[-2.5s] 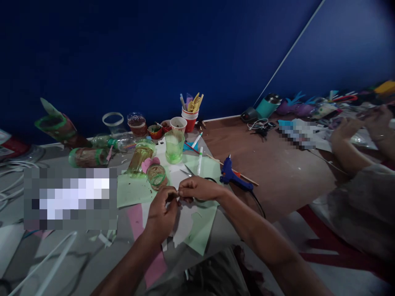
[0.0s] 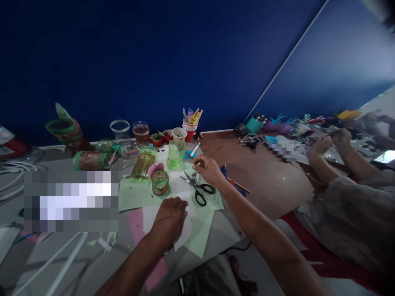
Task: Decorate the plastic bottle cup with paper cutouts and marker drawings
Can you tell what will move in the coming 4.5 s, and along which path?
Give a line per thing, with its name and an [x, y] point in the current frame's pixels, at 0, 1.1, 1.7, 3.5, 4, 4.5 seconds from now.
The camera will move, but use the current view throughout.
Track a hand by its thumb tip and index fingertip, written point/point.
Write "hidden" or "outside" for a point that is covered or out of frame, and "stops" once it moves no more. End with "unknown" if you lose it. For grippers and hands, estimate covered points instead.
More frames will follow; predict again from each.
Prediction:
right hand: [194, 166]/[192, 165] [210, 157]/[210, 160] [211, 169]/[211, 171] [180, 147]/[180, 149] unknown

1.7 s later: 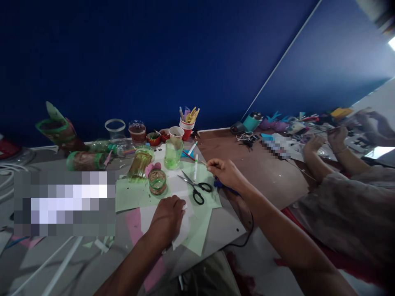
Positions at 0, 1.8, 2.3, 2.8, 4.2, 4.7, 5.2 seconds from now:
black marker pen: hidden hidden hidden hidden [210, 178] [207, 175] [200, 186]
thin red pencil: hidden hidden hidden [166, 154] [176, 154] stops
right hand: [209, 168]/[208, 170] [178, 146]/[177, 148] unknown

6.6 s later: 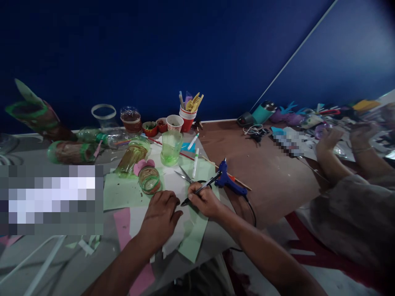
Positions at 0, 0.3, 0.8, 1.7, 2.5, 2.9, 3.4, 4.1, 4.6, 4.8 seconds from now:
black marker pen: [201, 189] [201, 190] [200, 190] [201, 190] [200, 190] [200, 190] [213, 195] [201, 206] [189, 191] [184, 186]
right hand: [189, 195]/[191, 200] [188, 195]/[190, 200] [188, 195]/[189, 200] [188, 195]/[190, 201] [188, 195]/[190, 200] [187, 196]/[189, 201] [198, 182]/[192, 176] [194, 188]/[186, 177] [191, 179]/[184, 172] [187, 175]/[182, 169]

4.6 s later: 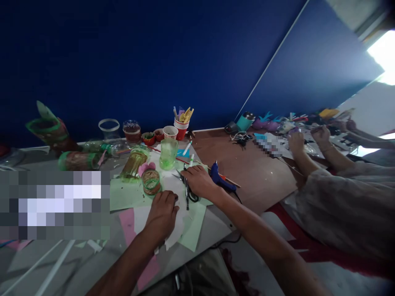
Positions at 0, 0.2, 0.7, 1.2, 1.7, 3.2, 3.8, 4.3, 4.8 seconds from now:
black marker pen: [186, 190] [182, 186] [180, 165] [177, 168] stops
right hand: [188, 179]/[181, 174] [184, 176]/[179, 172] [189, 162]/[189, 158] [191, 189]/[192, 183] [197, 194]/[195, 186] [182, 201]/[181, 200] [185, 200]/[181, 200] [183, 203]/[184, 203] [183, 205]/[183, 203]

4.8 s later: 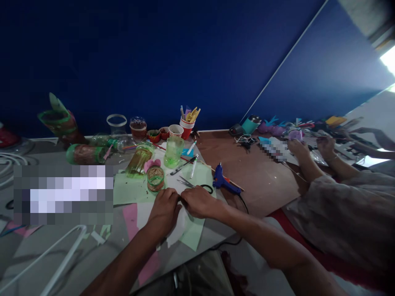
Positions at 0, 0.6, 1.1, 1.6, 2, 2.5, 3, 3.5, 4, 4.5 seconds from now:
black-handled scissors: [194, 187] [194, 187] [194, 187] [194, 187] [194, 187] [196, 188] [195, 190] [199, 192] [184, 205] [183, 207]
small pale paper cutout: hidden hidden hidden [182, 200] [180, 199] [174, 194] stops
left hand: [178, 204]/[181, 202] [176, 202]/[180, 201] [177, 202]/[179, 202] [180, 200]/[181, 201] [177, 197]/[179, 200] [175, 190]/[173, 198] stops
right hand: [185, 204]/[185, 202] [187, 202]/[183, 200] [186, 205]/[185, 205] [190, 198]/[187, 201] [197, 190]/[190, 187] [203, 200]/[200, 189] [203, 198]/[198, 191] [202, 203]/[194, 190] [186, 220]/[183, 210] [184, 221]/[179, 211]

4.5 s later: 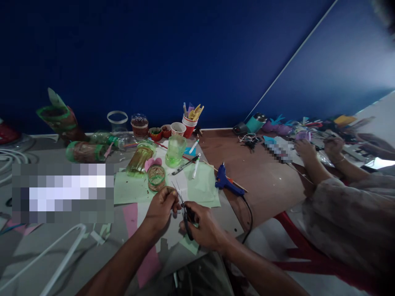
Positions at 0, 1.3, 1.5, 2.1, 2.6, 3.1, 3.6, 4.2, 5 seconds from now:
black-handled scissors: [185, 210] [186, 211] [187, 211] [195, 205] [201, 188] [189, 176] [188, 180] [190, 178] [192, 191]
left hand: [179, 191]/[176, 199] [182, 194]/[178, 201] [183, 194]/[178, 200] [183, 195]/[180, 199] [182, 195]/[178, 194] [180, 198]/[176, 189] [182, 196]/[178, 188] [186, 195]/[181, 196] [182, 193]/[176, 194]
right hand: [185, 223]/[181, 212] [186, 223]/[181, 218] [185, 223]/[184, 220] [189, 214]/[188, 206] [192, 203]/[193, 189] [183, 192]/[183, 177] [185, 197]/[182, 184] [182, 191]/[184, 180] [188, 202]/[186, 190]

